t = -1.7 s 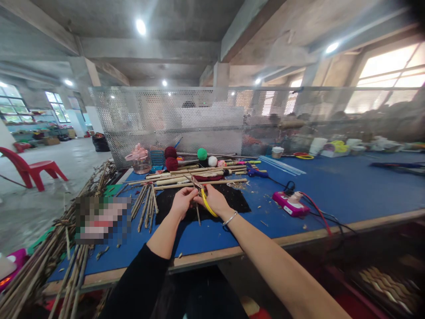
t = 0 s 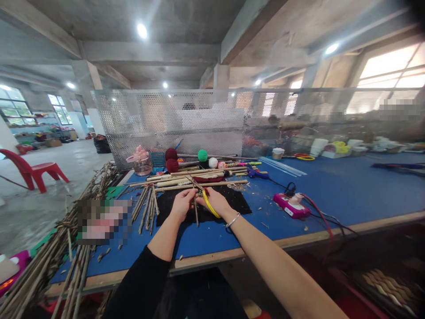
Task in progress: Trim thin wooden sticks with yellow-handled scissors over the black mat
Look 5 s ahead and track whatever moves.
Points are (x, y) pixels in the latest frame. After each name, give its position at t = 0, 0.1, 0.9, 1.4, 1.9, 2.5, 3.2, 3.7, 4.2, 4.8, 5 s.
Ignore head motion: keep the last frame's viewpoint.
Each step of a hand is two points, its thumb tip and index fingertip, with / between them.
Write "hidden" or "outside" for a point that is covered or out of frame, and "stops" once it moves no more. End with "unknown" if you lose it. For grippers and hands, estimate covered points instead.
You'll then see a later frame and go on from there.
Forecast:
yellow-handled scissors: (205, 197) (205, 197) (206, 196) (206, 197) (207, 196) (206, 197) (206, 197) (206, 197) (210, 194) (220, 187) (221, 189)
thin wooden stick: (196, 207) (195, 208) (196, 206) (197, 206) (197, 205) (197, 206) (197, 205) (195, 206) (184, 201) (183, 192) (181, 192)
left hand: (196, 190)/(198, 191) (197, 190)/(198, 191) (201, 193)/(202, 194) (199, 192)/(201, 192) (198, 192)/(200, 189) (199, 192)/(203, 191) (198, 192)/(201, 187) (197, 191)/(199, 189) (187, 189)/(190, 191) (185, 199)/(185, 197) (184, 202)/(183, 197)
right hand: (197, 201)/(204, 194) (197, 201)/(204, 193) (196, 199)/(206, 195) (197, 198)/(206, 198) (198, 200)/(206, 195) (198, 202)/(203, 192) (197, 199)/(206, 196) (197, 200)/(207, 197) (202, 195)/(210, 194) (213, 187)/(221, 189) (214, 188)/(221, 189)

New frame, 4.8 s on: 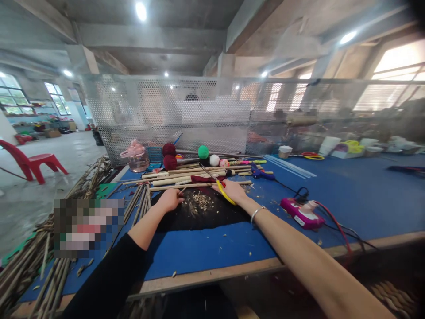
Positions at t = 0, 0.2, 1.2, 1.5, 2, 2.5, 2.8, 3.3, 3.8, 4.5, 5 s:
thin wooden stick: (180, 192) (177, 192) (196, 188) (194, 184) (186, 196) (187, 195) (191, 201) (197, 191) (215, 201) (206, 193) (184, 192)
left hand: (182, 200)/(182, 198) (180, 202)/(180, 197) (198, 190)/(203, 193) (194, 188)/(199, 191) (187, 201)/(185, 204) (189, 201)/(187, 202) (196, 207)/(196, 206) (204, 197)/(203, 197) (214, 203)/(210, 205) (211, 198)/(208, 196) (185, 200)/(186, 199)

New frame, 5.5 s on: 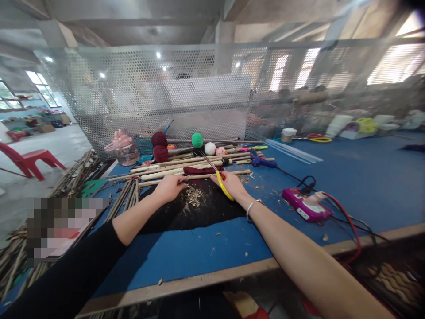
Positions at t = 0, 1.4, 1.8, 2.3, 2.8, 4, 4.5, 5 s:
yellow-handled scissors: (220, 180) (220, 180) (220, 179) (220, 180) (220, 180) (208, 188) (224, 157) (232, 168)
thin wooden stick: (183, 180) (187, 178) (172, 200) (173, 205) (166, 200) (174, 196) (178, 195) (178, 190)
left hand: (186, 186)/(186, 186) (193, 180)/(194, 185) (193, 189)/(193, 196) (194, 186)/(197, 191) (176, 177)/(182, 183) (181, 183)/(181, 186) (183, 183)/(183, 186) (185, 186)/(183, 187)
right hand: (212, 178)/(218, 180) (212, 178)/(219, 181) (213, 178)/(219, 180) (212, 178)/(219, 181) (212, 179)/(218, 180) (198, 192)/(205, 181) (213, 152)/(217, 147) (222, 167)/(228, 161)

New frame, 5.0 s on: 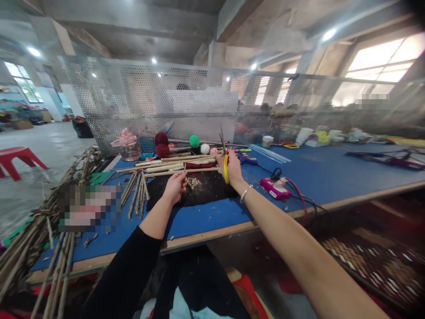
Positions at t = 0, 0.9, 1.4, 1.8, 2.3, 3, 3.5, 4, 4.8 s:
yellow-handled scissors: (225, 160) (178, 180) (201, 181) (200, 181) (199, 183) stops
thin wooden stick: (183, 177) (184, 181) (184, 182) (189, 189) (190, 190) (188, 191) stops
right hand: (218, 159)/(222, 156) (166, 180)/(170, 168) (194, 183)/(197, 178) (192, 183)/(195, 176) (191, 187)/(195, 178) (189, 186)/(199, 183) (190, 186)/(200, 185) (190, 186)/(200, 186) (189, 188)/(197, 181)

